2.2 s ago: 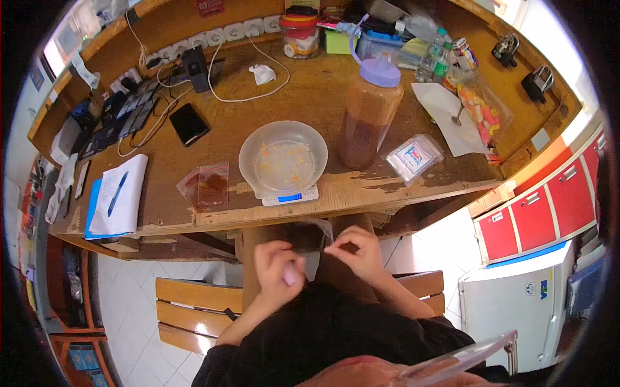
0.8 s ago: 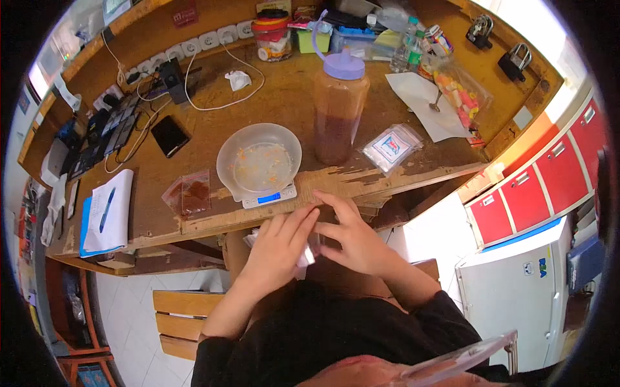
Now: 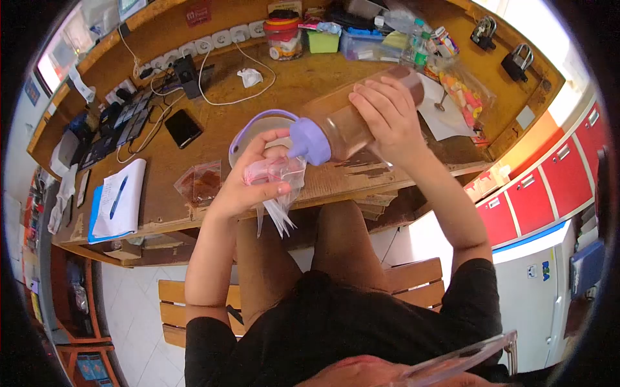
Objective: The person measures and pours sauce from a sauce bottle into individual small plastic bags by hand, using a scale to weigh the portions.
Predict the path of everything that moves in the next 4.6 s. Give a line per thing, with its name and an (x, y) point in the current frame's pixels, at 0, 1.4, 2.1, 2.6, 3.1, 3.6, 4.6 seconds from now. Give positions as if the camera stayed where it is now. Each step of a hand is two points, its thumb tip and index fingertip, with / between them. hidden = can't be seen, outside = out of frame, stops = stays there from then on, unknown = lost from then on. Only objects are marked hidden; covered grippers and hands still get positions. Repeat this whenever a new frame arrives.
sauce bottle with purple lid: (351, 116) (351, 105) (351, 105) (351, 105) (351, 105) (336, 113) (348, 107)
bundle of empty plastic bags: (269, 192) (257, 143) (253, 242) (287, 245) (306, 236) (255, 204) (252, 193)
small clear zip bag: (290, 178) (284, 149) (286, 152) (286, 152) (286, 152) (286, 152) hidden
small clear zip bag: hidden hidden (289, 193) (299, 219) (311, 223) (273, 193) (279, 183)
left hand: (290, 191)/(289, 132) (281, 140)/(276, 97) (267, 220)/(243, 207) (294, 238)/(289, 234) (310, 226)/(314, 192) (273, 201)/(274, 145) (261, 168)/(277, 128)
right hand: (359, 124)/(352, 94) (342, 108)/(370, 79) (304, 206)/(303, 198) (312, 229)/(313, 222) (324, 212)/(323, 199) (326, 136)/(352, 87) (350, 113)/(339, 90)

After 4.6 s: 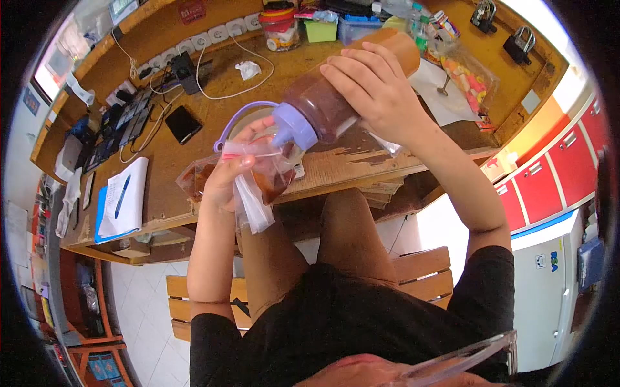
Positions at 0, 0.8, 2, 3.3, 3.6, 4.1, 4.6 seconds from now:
sauce bottle with purple lid: (341, 91) (355, 90) stops
bundle of empty plastic bags: (246, 184) (218, 167) (256, 251) (233, 213) (259, 226) (263, 243) (247, 248)
small clear zip bag: hidden (282, 145) (296, 232) (199, 183) stops
small clear zip bag: (274, 172) (246, 166) (237, 165) (271, 193) (291, 204) (294, 225) (275, 226)
left hand: (252, 158)/(271, 117) (231, 159)/(208, 133) (278, 233)/(275, 232) (254, 198)/(247, 192) (280, 214)/(277, 211) (283, 228)/(280, 229) (253, 229)/(249, 228)
right hand: (344, 98)/(329, 74) (277, 140)/(284, 100) (305, 224)/(295, 223) (268, 185)/(265, 180) (295, 209)/(289, 200) (300, 218)/(294, 216) (286, 230)/(315, 228)

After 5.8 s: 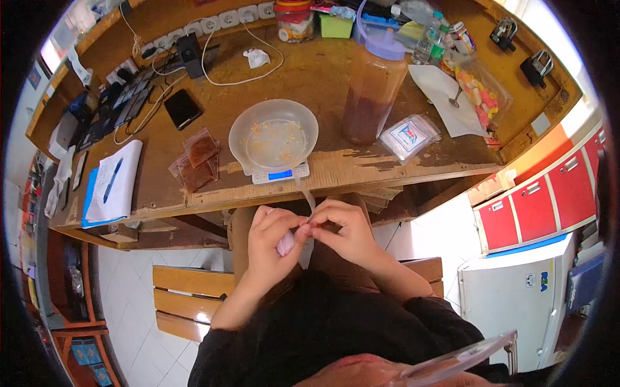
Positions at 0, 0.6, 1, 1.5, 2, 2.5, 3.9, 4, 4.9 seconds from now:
sauce bottle with purple lid: (373, 92) (373, 92) (373, 92) (371, 89) (369, 104) (368, 92) stops
bundle of empty plastic bags: (286, 244) (303, 243) (313, 241) (277, 201) (270, 197) (258, 192) (288, 254) (287, 251) (290, 241)
small clear zip bag: (307, 200) (300, 208) (326, 214) (293, 185) (292, 182) (276, 180) (249, 153) stops
left hand: (306, 229)/(302, 221) (306, 228)/(302, 225) (326, 227)/(326, 210) (301, 200)/(288, 153) (292, 192)/(284, 128) (276, 175)/(275, 111) (306, 248)/(310, 209) (305, 247)/(308, 208) (305, 226)/(300, 225)
right hand: (309, 233)/(311, 226) (323, 220)/(323, 215) (335, 220)/(331, 204) (348, 99)/(378, 69) (374, 108)/(360, 86) (372, 96)/(353, 73) (312, 238)/(309, 226) (311, 238)/(308, 226) (312, 228)/(315, 221)

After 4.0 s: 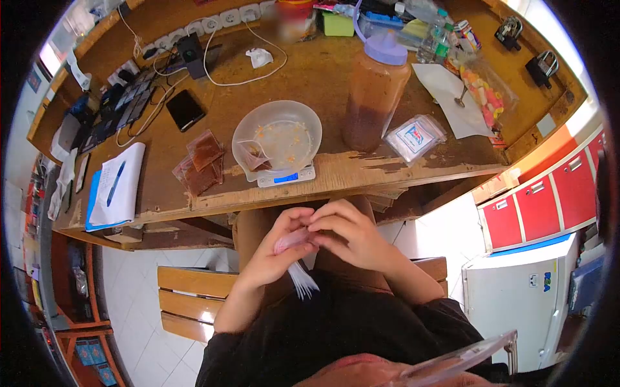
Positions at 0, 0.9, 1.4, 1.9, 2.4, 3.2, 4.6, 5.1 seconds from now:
sauce bottle with purple lid: (374, 96) (374, 96) (374, 96) (372, 96) (380, 120) (353, 102) (383, 97) (383, 97)
bundle of empty plastic bags: (294, 255) (297, 245) (316, 255) (290, 222) (277, 223) (283, 171) (273, 229) (285, 262)
small clear zip bag: (252, 157) (252, 157) (252, 157) (252, 157) hidden hidden (307, 204) (321, 242)
small clear zip bag: hidden (318, 206) (299, 209) (305, 200) (297, 193) (307, 150) (312, 143) (312, 143)
left hand: (312, 251)/(315, 213) (312, 231)/(307, 229) (322, 242)/(320, 230) (320, 231)/(304, 172) (301, 212)/(294, 146) (310, 151)/(296, 101) (300, 222)/(297, 208) (306, 246)/(302, 245)
right hand: (318, 242)/(315, 230) (319, 232)/(322, 225) (326, 236)/(322, 218) (356, 100)/(386, 74) (387, 126)/(372, 107) (361, 133)/(376, 77) (313, 215)/(305, 205) (323, 240)/(313, 235)

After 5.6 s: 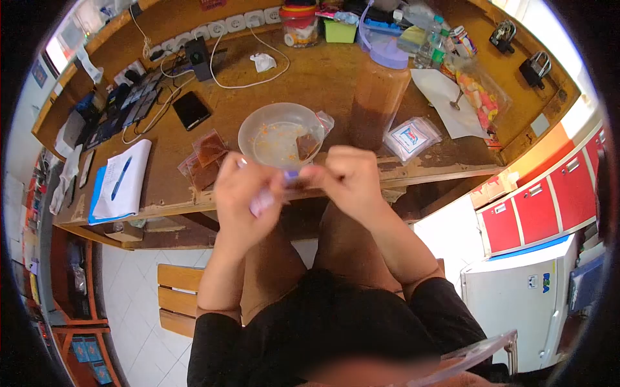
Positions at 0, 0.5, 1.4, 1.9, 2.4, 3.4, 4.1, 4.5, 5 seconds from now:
bundle of empty plastic bags: (262, 201) (268, 179) (275, 229) (273, 240) (270, 247) (232, 244) (300, 243) (302, 242) (311, 249)
small clear zip bag: (291, 178) (261, 137) (206, 148) stops
small clear zip bag: (312, 138) (322, 145) (314, 199) (311, 216) (311, 215) (211, 163) stops
small clear zip bag: hidden hidden hidden hidden hidden hidden (311, 219) (307, 224) (319, 236)
left hand: (276, 179)/(272, 176) (286, 166)/(271, 137) (299, 212)/(298, 209) (294, 220)/(292, 222) (283, 223)/(281, 222) (226, 216)/(227, 185) (316, 232)/(311, 229) (299, 238)/(297, 235) (318, 242)/(320, 217)
right hand: (303, 176)/(335, 180) (312, 145)/(318, 122) (318, 207)/(310, 202) (321, 208)/(310, 211) (292, 220)/(304, 216) (228, 209)/(219, 206) (318, 233)/(321, 228) (319, 234)/(323, 230) (326, 233)/(323, 220)

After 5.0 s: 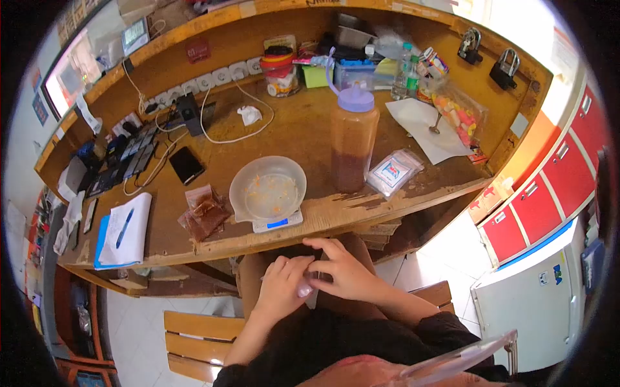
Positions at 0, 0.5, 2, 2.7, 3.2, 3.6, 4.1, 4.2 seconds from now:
sauce bottle with purple lid: (353, 141) (333, 154) (346, 143) stops
bundle of empty plastic bags: (305, 289) (272, 264) (237, 208) (285, 333) (262, 322) (243, 312) (217, 296) (218, 257)
small clear zip bag: (312, 277) (284, 251) (255, 205) (249, 211) stops
left hand: (311, 282)/(310, 259) (291, 263)/(280, 223) (250, 210)/(238, 188) outside/(254, 379) (253, 385)/(276, 379) outside (243, 292)/(241, 266) (241, 250)/(231, 222)
right hand: (318, 273)/(314, 262) (328, 178)/(350, 133) (330, 158)/(359, 118) (342, 211)/(360, 190) (366, 347)/(330, 346) (368, 371)/(335, 378) (388, 344)/(377, 361) (388, 334)/(376, 353)

